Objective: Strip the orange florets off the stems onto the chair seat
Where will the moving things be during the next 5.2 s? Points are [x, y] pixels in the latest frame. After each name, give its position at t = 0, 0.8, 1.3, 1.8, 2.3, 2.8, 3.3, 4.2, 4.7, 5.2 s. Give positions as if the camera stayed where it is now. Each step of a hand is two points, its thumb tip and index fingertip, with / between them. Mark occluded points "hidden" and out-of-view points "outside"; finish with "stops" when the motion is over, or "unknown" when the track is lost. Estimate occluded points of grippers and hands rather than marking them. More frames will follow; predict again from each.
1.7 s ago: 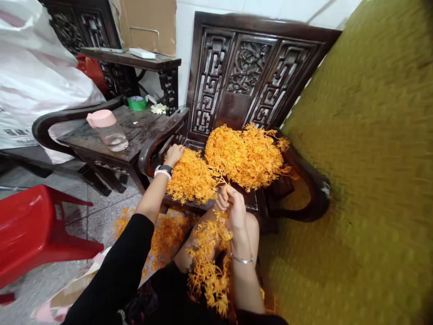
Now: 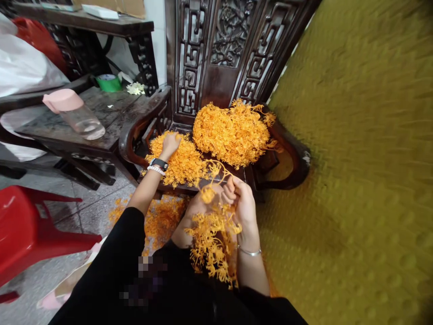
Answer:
orange floret stem: [216, 178] [214, 171] [219, 185] [221, 179] [215, 171] [221, 172] [235, 188] [237, 179] [307, 165] [239, 189]
left hand: [181, 138]/[179, 134] [208, 171]/[212, 173] [177, 166]/[184, 180] [182, 140]/[184, 158] [195, 122]/[198, 139] [209, 122]/[207, 138] [182, 122]/[178, 132] [220, 192]/[214, 207] [182, 213]/[177, 232] [231, 186]/[235, 168]
right hand: [232, 181]/[233, 195] [224, 175]/[220, 179] [239, 194]/[237, 217] [235, 196]/[231, 217] [216, 202]/[215, 217] [225, 198]/[218, 211] [249, 196]/[237, 204] [255, 179]/[254, 189] [338, 155]/[332, 166] [260, 155]/[249, 165]

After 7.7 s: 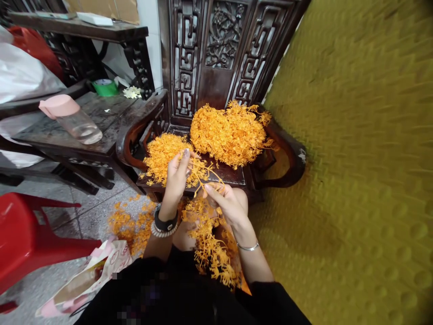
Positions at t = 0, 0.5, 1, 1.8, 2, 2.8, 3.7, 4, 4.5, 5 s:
orange floret stem: [205, 176] [252, 178] [307, 164] [291, 199] [226, 193] [224, 206] [279, 260] [294, 285] [298, 288] [266, 229]
orange floret stem: hidden hidden hidden [224, 152] [211, 143] [229, 164] [216, 194] [211, 208] [199, 214] [240, 174]
left hand: [188, 150]/[196, 162] [148, 119]/[153, 124] [177, 140]/[170, 136] [229, 154]/[227, 149] [227, 155]/[224, 146] [226, 164]/[231, 160] [220, 205]/[208, 210] [212, 225]/[206, 236] [193, 231]/[191, 239] [171, 155]/[167, 162]
right hand: [205, 184]/[204, 196] [241, 184]/[236, 196] [296, 162]/[288, 161] [252, 195]/[246, 190] [235, 205]/[228, 190] [225, 169]/[224, 179] [240, 189]/[254, 203] [245, 208]/[261, 222] [233, 211]/[250, 225] [261, 174]/[269, 195]

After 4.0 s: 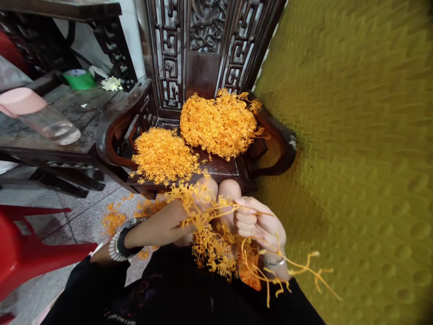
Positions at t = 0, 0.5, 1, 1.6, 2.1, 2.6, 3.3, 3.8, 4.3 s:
orange floret stem: [288, 273] [291, 276] [259, 219] hidden hidden hidden hidden hidden hidden
orange floret stem: [203, 203] [190, 210] [231, 165] [235, 145] [218, 163] [210, 152] [220, 150] [238, 154] hidden
left hand: [204, 221]/[199, 231] [185, 228]/[184, 236] [159, 150]/[155, 158] [163, 112]/[171, 112] [201, 137]/[213, 140] unknown
right hand: [237, 200]/[254, 213] [225, 205]/[243, 217] [252, 163]/[261, 184] [231, 169]/[221, 172] [222, 164]/[218, 176] [218, 159]/[208, 174] [232, 155]/[219, 167] [239, 156]/[231, 157] unknown

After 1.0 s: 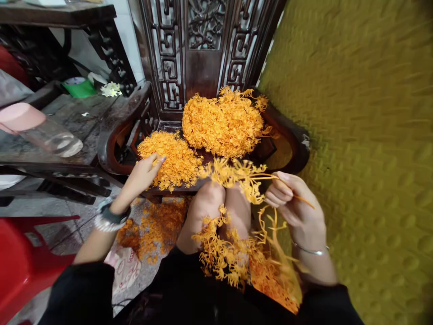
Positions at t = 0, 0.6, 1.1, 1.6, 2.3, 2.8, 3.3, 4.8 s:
orange floret stem: [240, 176] [243, 154] [225, 172] [216, 162] [226, 157] [246, 162] hidden [221, 187]
left hand: [162, 160]/[158, 168] [163, 121]/[173, 119] [205, 145]/[218, 147] unknown
right hand: [264, 175]/[275, 197] [240, 180]/[229, 183] [230, 174]/[225, 187] [226, 169]/[215, 185] [241, 165]/[226, 178] [248, 164]/[239, 166] unknown

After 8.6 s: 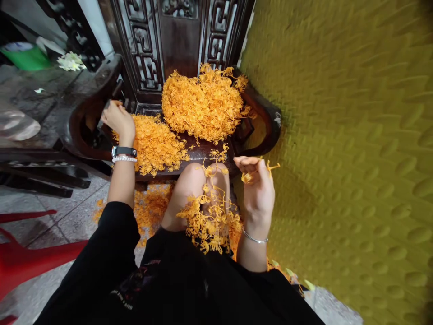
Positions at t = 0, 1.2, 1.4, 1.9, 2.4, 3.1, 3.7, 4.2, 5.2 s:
orange floret stem: [258, 172] [267, 229] hidden hidden hidden hidden hidden hidden hidden
orange floret stem: [216, 164] [216, 164] [216, 164] [219, 165] [225, 176] [307, 127] [225, 146] [304, 155] [268, 168]
left hand: [123, 106]/[122, 105] [146, 140]/[149, 141] [152, 136]/[150, 140] [160, 135]/[148, 138] [221, 220]/[214, 188] [204, 226]/[208, 226] [206, 153]/[198, 127] [118, 168]/[128, 174] [118, 139]/[121, 134]
right hand: [262, 159]/[246, 163] [260, 224]/[257, 225] [254, 227]/[254, 227] [210, 174]/[212, 180] [210, 179]/[215, 178] [314, 120]/[304, 125] [226, 141]/[218, 159] [328, 145]/[316, 177] [325, 151]/[310, 184]

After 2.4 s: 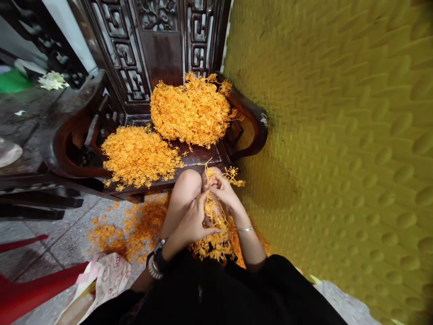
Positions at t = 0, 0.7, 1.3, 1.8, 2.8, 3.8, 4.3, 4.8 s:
orange floret stem: [218, 181] [287, 128] [210, 154] [286, 156] [255, 172] [214, 202] [249, 168] [216, 155]
left hand: [219, 226]/[210, 193] [203, 234]/[208, 233] [195, 162]/[185, 136] [104, 188]/[116, 193] [104, 156]/[107, 151] [142, 171]/[150, 192] [131, 134]/[130, 134] [165, 139]/[180, 117]
right hand: [204, 185]/[210, 184] [293, 121]/[285, 126] [213, 149]/[207, 167] [307, 145]/[302, 176] [306, 151]/[298, 182] [256, 164]/[269, 189] [287, 143]/[288, 170] [241, 134]/[249, 158]

